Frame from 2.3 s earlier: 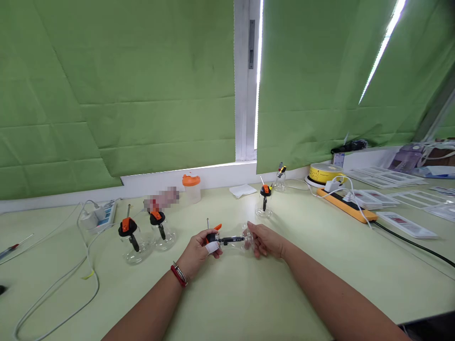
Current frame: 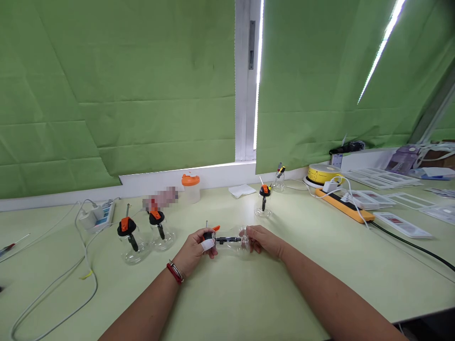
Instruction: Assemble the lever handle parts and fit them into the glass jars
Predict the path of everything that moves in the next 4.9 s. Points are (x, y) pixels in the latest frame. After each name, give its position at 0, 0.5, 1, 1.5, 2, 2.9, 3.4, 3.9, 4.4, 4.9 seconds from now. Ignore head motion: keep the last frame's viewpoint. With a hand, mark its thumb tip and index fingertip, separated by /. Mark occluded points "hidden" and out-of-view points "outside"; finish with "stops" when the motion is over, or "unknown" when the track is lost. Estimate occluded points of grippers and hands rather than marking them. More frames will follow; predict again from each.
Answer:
right hand: (245, 227)/(240, 238) (245, 241)/(238, 226) (247, 226)/(239, 232) (246, 229)/(238, 238) (245, 244)/(238, 222) (243, 250)/(239, 220) (243, 237)/(236, 222) (243, 236)/(237, 233) (243, 250)/(237, 222) (243, 238)/(237, 232)

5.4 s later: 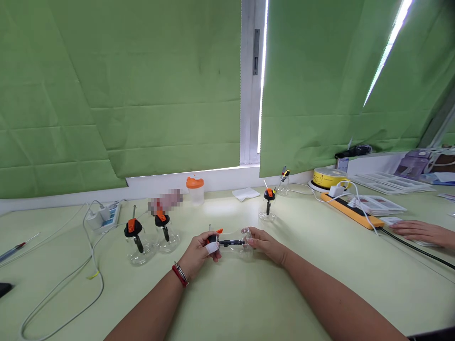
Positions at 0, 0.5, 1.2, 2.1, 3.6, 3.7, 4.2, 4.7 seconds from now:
left hand: (221, 243)/(222, 235) (218, 237)/(208, 220) (229, 261)/(233, 251) stops
right hand: (248, 240)/(241, 235) (246, 262)/(236, 233) (246, 272)/(234, 242) stops

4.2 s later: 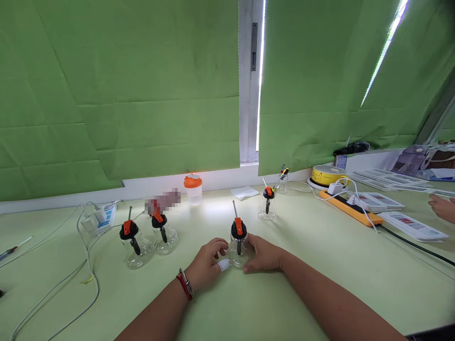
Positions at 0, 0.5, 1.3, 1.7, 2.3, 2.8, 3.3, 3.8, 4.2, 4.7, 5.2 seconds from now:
glass jar with black pump and orange lever: (240, 245) (239, 245) (259, 240) (243, 220) (255, 204) stops
glass jar with black pump and orange lever: (164, 234) (164, 234) (164, 234) (164, 234) (201, 222) (229, 209) (233, 202) stops
clear glass jar: (136, 252) (136, 252) (136, 252) (156, 245) (180, 237) (200, 230) (206, 255) (202, 271) stops
black pump cap with metal spout: (129, 231) (129, 231) (129, 231) (149, 227) (176, 221) (197, 215) (204, 232) (202, 241) stops
orange lever handle: (127, 227) (127, 227) (127, 227) (148, 222) (175, 216) (197, 210) (212, 224) (214, 241) stops
black pump tube with spring: (136, 247) (136, 247) (136, 247) (155, 242) (180, 236) (200, 230) (205, 257) (201, 273) stops
left hand: (230, 262)/(233, 252) (228, 261)/(231, 254) (154, 243)/(138, 225) unknown
right hand: (245, 274)/(234, 243) (245, 273)/(235, 243) (264, 260)/(255, 234) (247, 236)/(242, 219) (241, 228)/(242, 203) (222, 213)/(230, 200) (233, 215)/(229, 217) (225, 230)/(225, 235) (227, 227)/(232, 237) (226, 228)/(227, 234) (228, 228)/(229, 232)

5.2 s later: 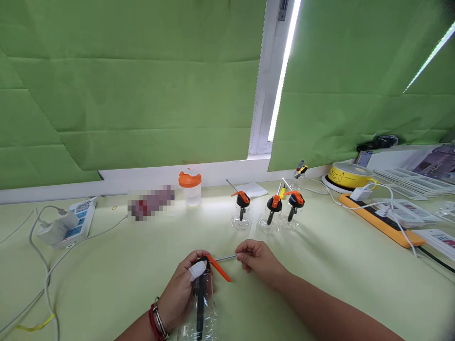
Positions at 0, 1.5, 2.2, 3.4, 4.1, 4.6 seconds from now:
clear glass jar: (200, 314) (233, 297) (231, 311) (307, 246) (315, 243) (315, 243)
black pump cap with metal spout: (203, 265) (196, 300) (195, 307) (192, 290) (214, 281) (207, 272)
orange lever handle: (219, 268) (199, 271) (205, 268) (198, 259) (212, 297) (216, 303)
black pump tube with spring: (200, 313) (229, 299) (226, 311) (223, 280) (239, 277) (229, 269)
left hand: (208, 262)/(210, 256) (207, 280)/(204, 288) (203, 270)/(200, 294) (196, 263)/(193, 286) (204, 284)/(205, 274) (219, 272)/(213, 282)
right hand: (237, 252)/(238, 256) (244, 282)/(236, 284) outside/(235, 307) (299, 256)/(312, 238) (243, 286)/(235, 291) (235, 272)/(233, 268)

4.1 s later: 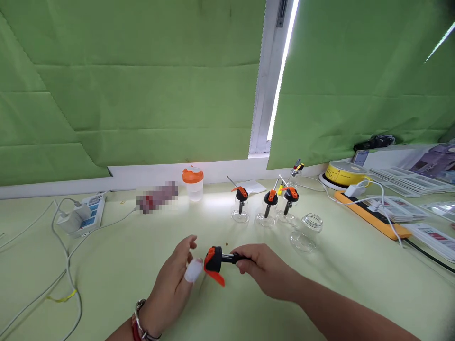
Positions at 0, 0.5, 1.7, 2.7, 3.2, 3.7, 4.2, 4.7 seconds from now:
black pump cap with metal spout: (215, 260) (208, 255) (207, 247) (206, 247) (206, 246) (206, 246) (204, 246) (201, 247)
black pump tube with spring: (236, 258) (228, 253) (222, 244) (222, 243) (222, 244) (222, 243) (223, 243) (243, 240)
left hand: (206, 260)/(207, 255) (219, 255)/(214, 265) (215, 245)/(209, 257) (213, 244)/(209, 256) (213, 244)/(208, 256) (213, 244)/(207, 256) (212, 243)/(207, 255) (206, 247)/(198, 253)
right hand: (239, 265)/(232, 269) (233, 257)/(231, 253) (225, 249)/(222, 245) (226, 248)/(222, 244) (226, 247)/(223, 244) (226, 248)/(223, 244) (228, 247)/(227, 244) (241, 242)/(242, 245)

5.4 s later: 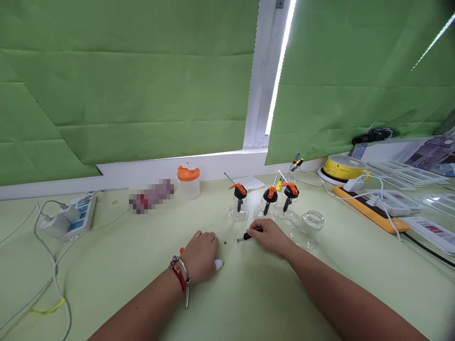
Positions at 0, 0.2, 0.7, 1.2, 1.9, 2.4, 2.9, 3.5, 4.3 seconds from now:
black pump cap with metal spout: hidden hidden hidden (193, 254) (197, 256) (211, 278) (194, 265) (222, 222) (159, 239)
orange lever handle: (182, 250) (182, 250) (182, 250) (202, 279) (190, 288) (202, 271) (179, 275) (185, 267) (189, 256)
black pump tube with spring: (250, 234) (252, 234) (252, 236) (243, 243) (244, 240) stops
left hand: (220, 262)/(220, 249) (222, 268)/(226, 249) (224, 267)/(227, 248) (198, 266)/(193, 245) (195, 264)/(198, 250) (195, 288)/(213, 253) (190, 274)/(196, 261) (191, 245)/(191, 245) (170, 240)/(165, 229)
right hand: (248, 231)/(250, 236) (251, 231)/(253, 237) (252, 234)/(251, 237) (242, 248)/(239, 243) (224, 256)/(219, 252) (213, 267)/(220, 269) (209, 261)/(213, 265) (227, 228)/(235, 241) (226, 199)/(233, 177)

